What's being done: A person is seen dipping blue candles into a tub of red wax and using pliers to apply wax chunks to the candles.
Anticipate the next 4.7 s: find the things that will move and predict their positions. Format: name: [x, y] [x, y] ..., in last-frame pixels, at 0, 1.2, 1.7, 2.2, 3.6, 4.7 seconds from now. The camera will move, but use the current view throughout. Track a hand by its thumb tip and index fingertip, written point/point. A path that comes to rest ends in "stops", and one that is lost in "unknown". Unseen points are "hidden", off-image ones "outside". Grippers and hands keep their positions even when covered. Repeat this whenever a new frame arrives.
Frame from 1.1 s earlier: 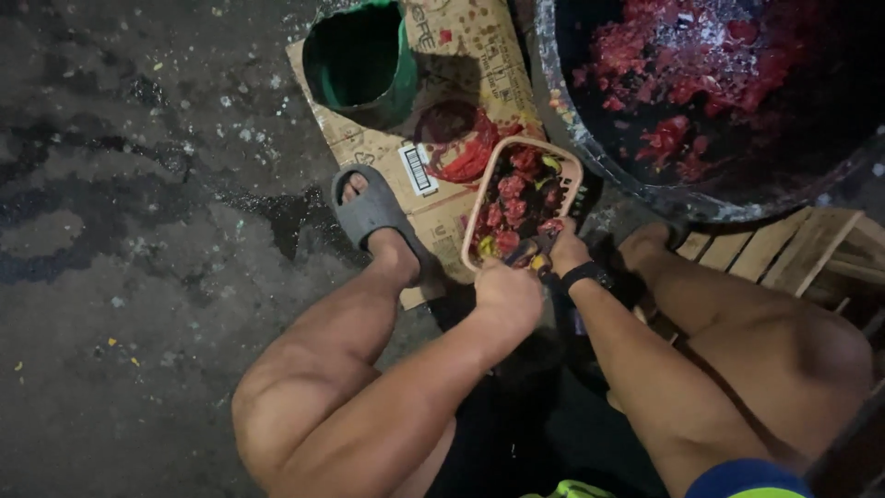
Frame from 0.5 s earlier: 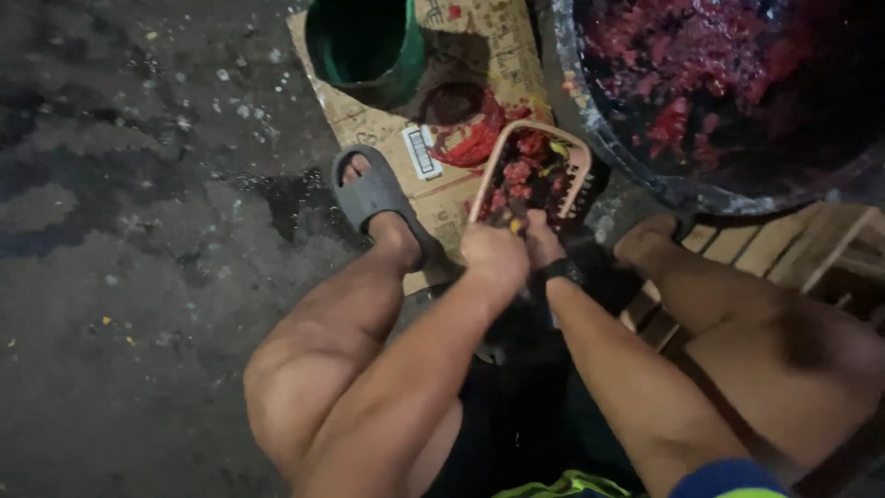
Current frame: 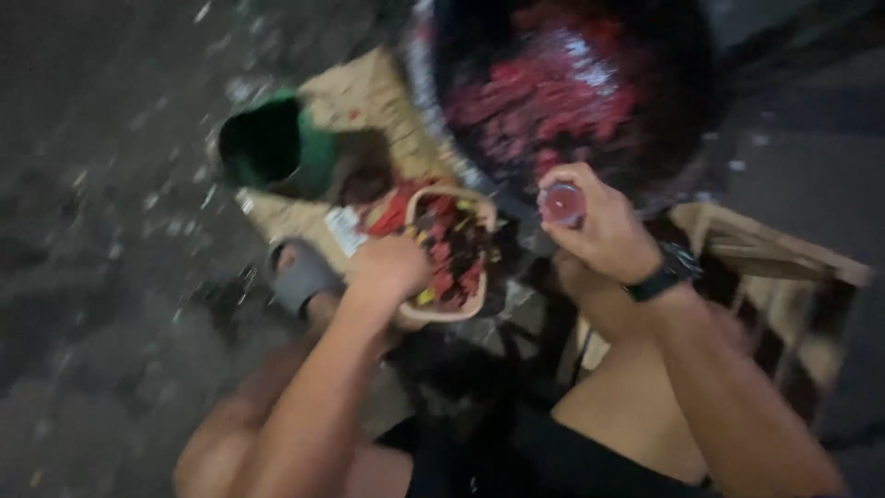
yellow and black pliers: hidden [415, 264] [447, 228] [502, 165] [561, 94] [554, 74]
blue candle with red wax tip: [561, 205] [576, 75] [579, 100] [573, 73] [670, 21] [616, 84]
left hand: [425, 260]/[410, 267] [371, 288]/[367, 282] unknown
right hand: [544, 231]/[544, 182] [586, 99]/[579, 90] [567, 131]/[589, 112] [579, 79]/[571, 101] [669, 20]/outside [583, 85]/[615, 61]

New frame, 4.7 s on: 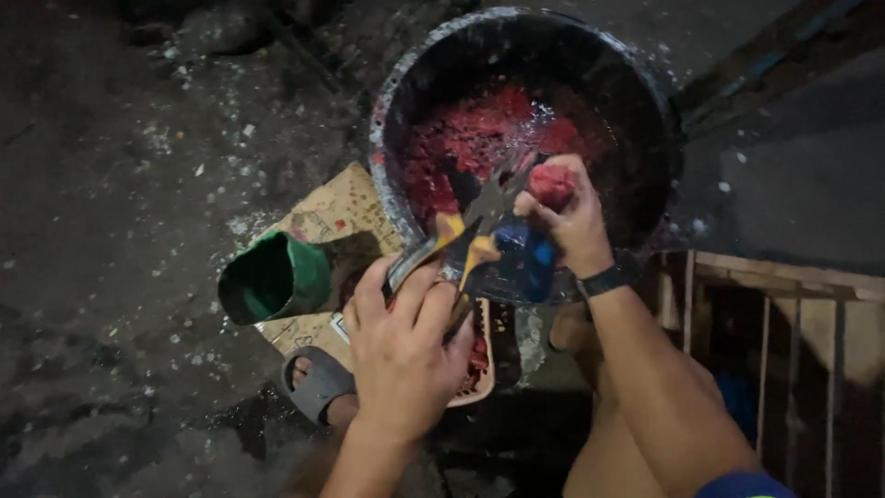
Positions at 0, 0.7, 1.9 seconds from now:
yellow and black pliers: [467, 232] [466, 260] [503, 243]
blue candle with red wax tip: [549, 196] [525, 198] [562, 274]
left hand: [474, 312]/[450, 292] [459, 332]/[445, 312] [492, 314]/[482, 299]
right hand: [519, 203]/[543, 177] [534, 214]/[522, 174] [518, 237]/[531, 185]

